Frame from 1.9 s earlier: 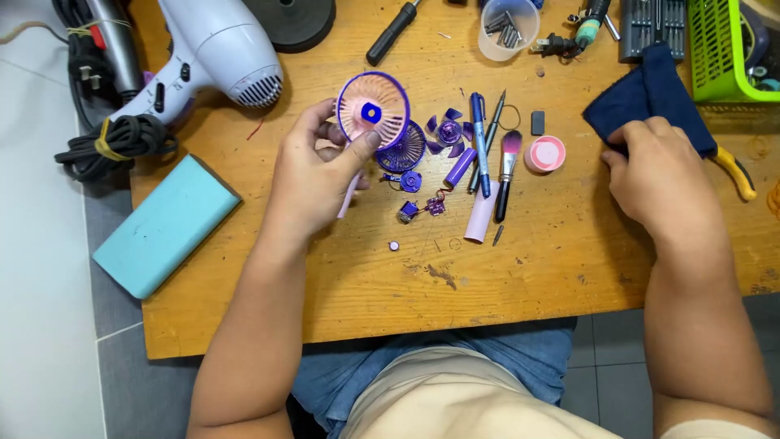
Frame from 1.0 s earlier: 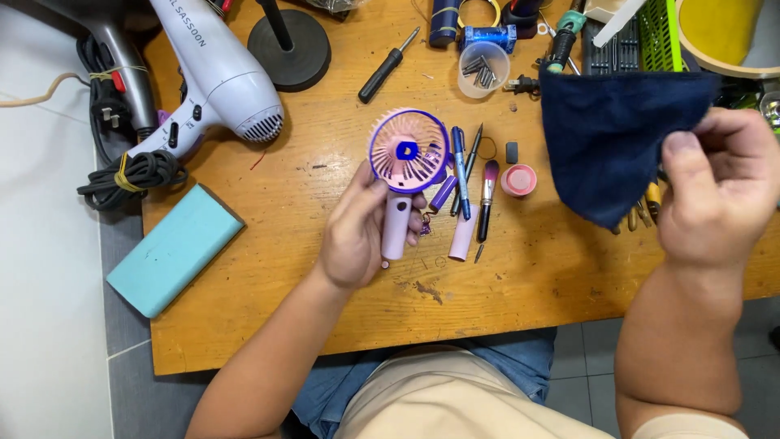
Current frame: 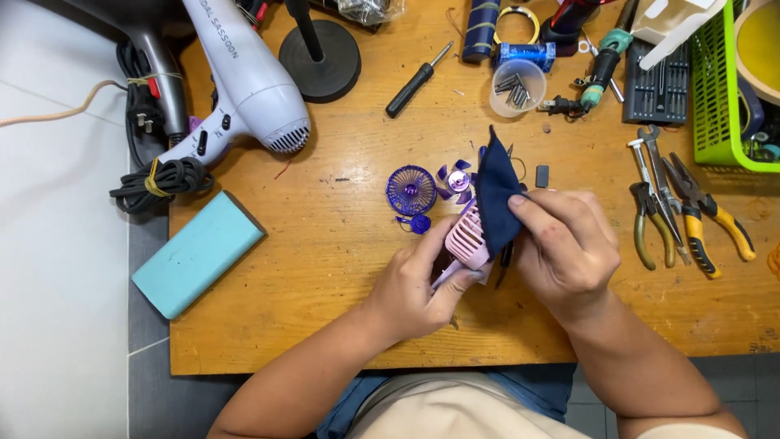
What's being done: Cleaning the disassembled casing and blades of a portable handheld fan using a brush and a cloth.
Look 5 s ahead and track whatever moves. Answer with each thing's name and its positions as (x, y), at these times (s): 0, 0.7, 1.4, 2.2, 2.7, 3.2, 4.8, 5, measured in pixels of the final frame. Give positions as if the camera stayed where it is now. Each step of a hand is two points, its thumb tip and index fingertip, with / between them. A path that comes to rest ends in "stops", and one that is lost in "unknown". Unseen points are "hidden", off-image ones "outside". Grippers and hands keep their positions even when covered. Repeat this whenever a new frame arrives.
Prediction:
pink handheld fan casing with purple rim: (468, 239) (478, 242) (463, 249) (445, 229) (461, 233) (468, 236) (473, 245) (469, 252)
dark navy cloth: (497, 195) (459, 231) (490, 207) (479, 199) (504, 212) (495, 211) (470, 204) (470, 213)
left hand: (474, 273)/(463, 219) (475, 277)/(457, 226) (473, 277)/(465, 225) (454, 261)/(445, 208) (462, 269)/(460, 218) (465, 278)/(454, 225) unknown
right hand: (527, 198)/(507, 201) (457, 234)/(463, 228) (521, 223)/(504, 224) (517, 252)/(510, 210) (514, 203)/(509, 204) (499, 205)/(500, 200) (487, 219)/(487, 208) (482, 225)/(481, 215)

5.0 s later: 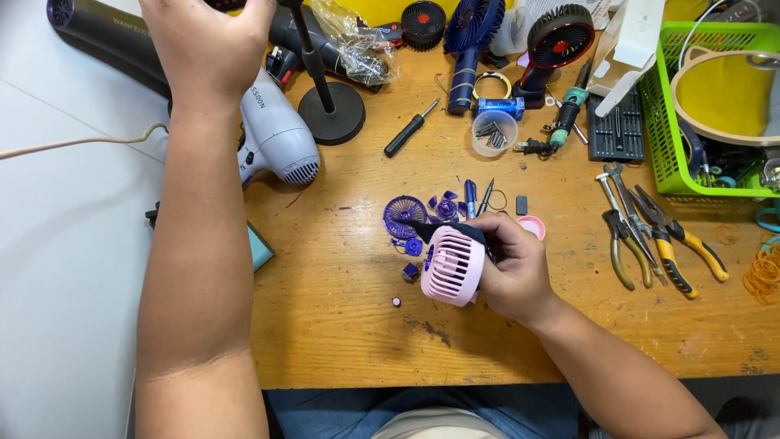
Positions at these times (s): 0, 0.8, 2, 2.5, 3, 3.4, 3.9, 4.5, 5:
pink handheld fan casing with purple rim: (453, 265) (444, 269) (423, 298) (427, 310) (425, 289) (434, 263) (430, 246) (434, 248) (443, 261)
dark navy cloth: (455, 232) (460, 231) (460, 238) (442, 273) (445, 224) (449, 255) (462, 231) (436, 302) (437, 314)
right hand: (464, 240)/(462, 231) (475, 234)/(471, 220) (473, 263)/(459, 249) (458, 310)/(439, 301) (454, 253)/(453, 242) (444, 255)/(444, 240) (468, 238)/(463, 225) (436, 256)/(436, 235) (436, 252)/(428, 238)

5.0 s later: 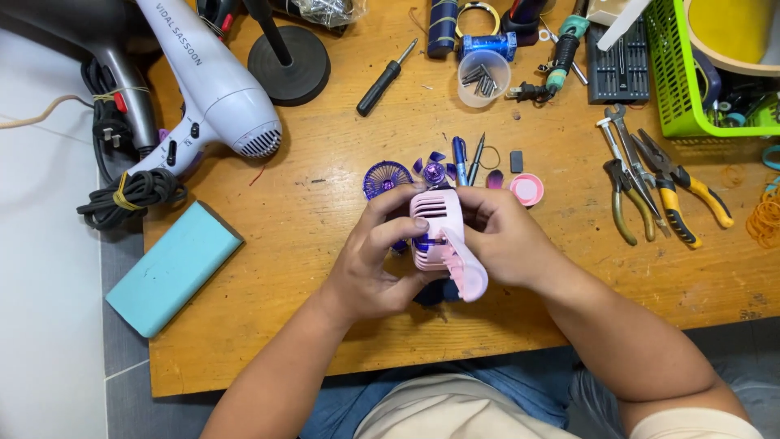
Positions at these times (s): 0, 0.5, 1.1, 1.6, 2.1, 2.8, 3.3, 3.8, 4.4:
pink handheld fan casing with purple rim: (439, 234) (433, 227) (405, 207) (404, 205) (402, 197) (434, 179) (435, 181) (454, 169) (410, 187)
dark navy cloth: (435, 290) (462, 203) (449, 210) (495, 165) (444, 204) (478, 165) (482, 165) (502, 154) (475, 179)
left hand: (450, 269)/(425, 225) (432, 267)/(431, 202) (417, 258)/(399, 179) (386, 245)/(390, 173) (385, 237)/(399, 177) (261, 18)/outside unknown
right hand: (429, 222)/(419, 208) (473, 215)/(455, 220) (439, 266)/(437, 246) (522, 186)/(514, 180) (435, 263)/(422, 242) (449, 227)/(453, 218) (450, 227)/(455, 219) (460, 222)/(476, 211) (503, 213)/(490, 212)

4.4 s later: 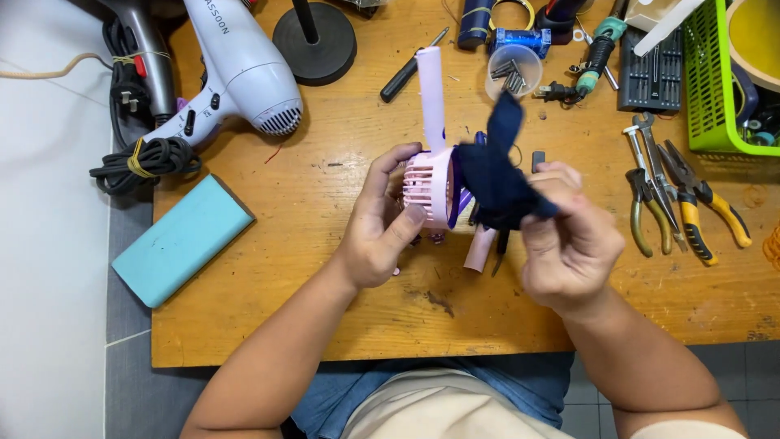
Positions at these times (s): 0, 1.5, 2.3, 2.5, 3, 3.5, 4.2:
pink handheld fan casing with purple rim: (431, 179) (433, 212) (425, 223) (427, 213) (414, 237) (432, 200) (442, 204)
dark navy cloth: (500, 177) (436, 283) (439, 282) (450, 276) (436, 289) (452, 258) (456, 263)
left hand: (419, 214)/(417, 148) (417, 237)/(423, 177) (395, 191)/(446, 190) (427, 237)/(436, 165) (404, 179)/(441, 198) (417, 216)/(431, 155) (428, 235)/(442, 166)
right hand: (526, 213)/(511, 212) (451, 252)/(437, 264) (463, 246)/(454, 263) (462, 241)/(451, 258) (457, 244)/(442, 256) (482, 218)/(464, 233) (455, 235)/(458, 260)

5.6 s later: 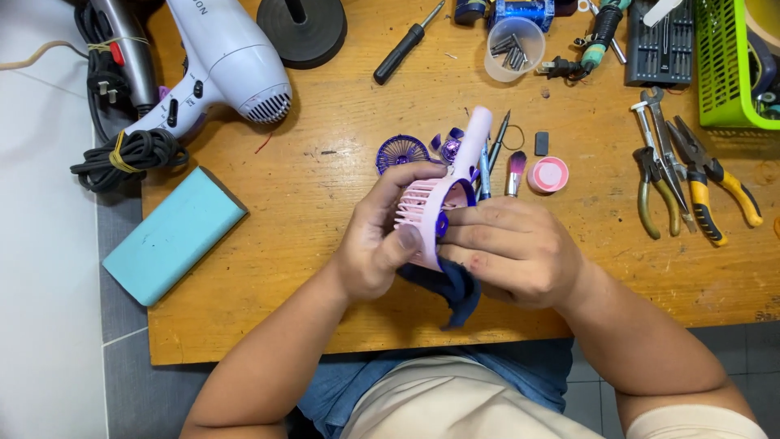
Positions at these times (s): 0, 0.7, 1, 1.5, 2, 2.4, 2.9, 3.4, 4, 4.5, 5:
pink handheld fan casing with purple rim: (434, 213) (420, 207) (432, 231) (450, 233) (440, 217) (442, 216) (433, 180) (461, 212) (462, 221) (462, 221) (407, 183)
dark navy cloth: (451, 283) (452, 266) (481, 227) (489, 222) (471, 228) (473, 236) (564, 189) (560, 152) (523, 153) (527, 154) (476, 215)
left hand: (412, 230)/(435, 164) (390, 196)/(425, 170) (413, 212)/(449, 192) (438, 275)/(452, 193) (424, 249)/(447, 172) (437, 261)/(442, 176) (449, 236)/(396, 145) (472, 250)/(448, 186) (462, 243)/(476, 213) (457, 249)/(461, 208) (390, 241)/(375, 139)
right hand: (465, 251)/(444, 259) (483, 268)/(451, 234) (488, 202)/(485, 186) (488, 208)/(478, 191) (470, 226)/(459, 215) (467, 226)/(463, 219) (578, 159)/(583, 141) (564, 138)/(560, 121) (539, 156)/(523, 145) (546, 145)/(521, 144) (494, 212)/(481, 194)

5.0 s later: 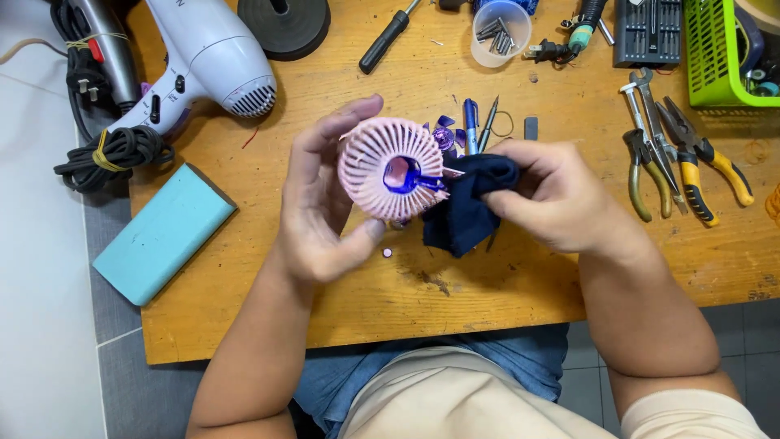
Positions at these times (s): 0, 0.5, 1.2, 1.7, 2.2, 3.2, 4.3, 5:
pink handheld fan casing with purple rim: (395, 171) (391, 170) (416, 196) (366, 166) (373, 157) (377, 158) (388, 188) (336, 136)
dark navy cloth: (467, 201) (437, 229) (461, 231) (450, 224) (446, 216) (436, 220) (456, 228) (434, 196)
left hand: (379, 229)/(358, 125) (406, 205)/(381, 132) (430, 230)/(405, 165) (376, 190)/(341, 129) (392, 203)/(334, 99) (432, 190)/(441, 162) (464, 227)/(467, 176) (384, 172)/(414, 155)
right hand: (485, 197)/(470, 180) (450, 200)/(449, 197) (465, 217)/(469, 213) (454, 196)/(457, 195) (454, 196)/(458, 193) (452, 199)/(447, 205) (458, 198)/(463, 214) (459, 182)/(456, 188)

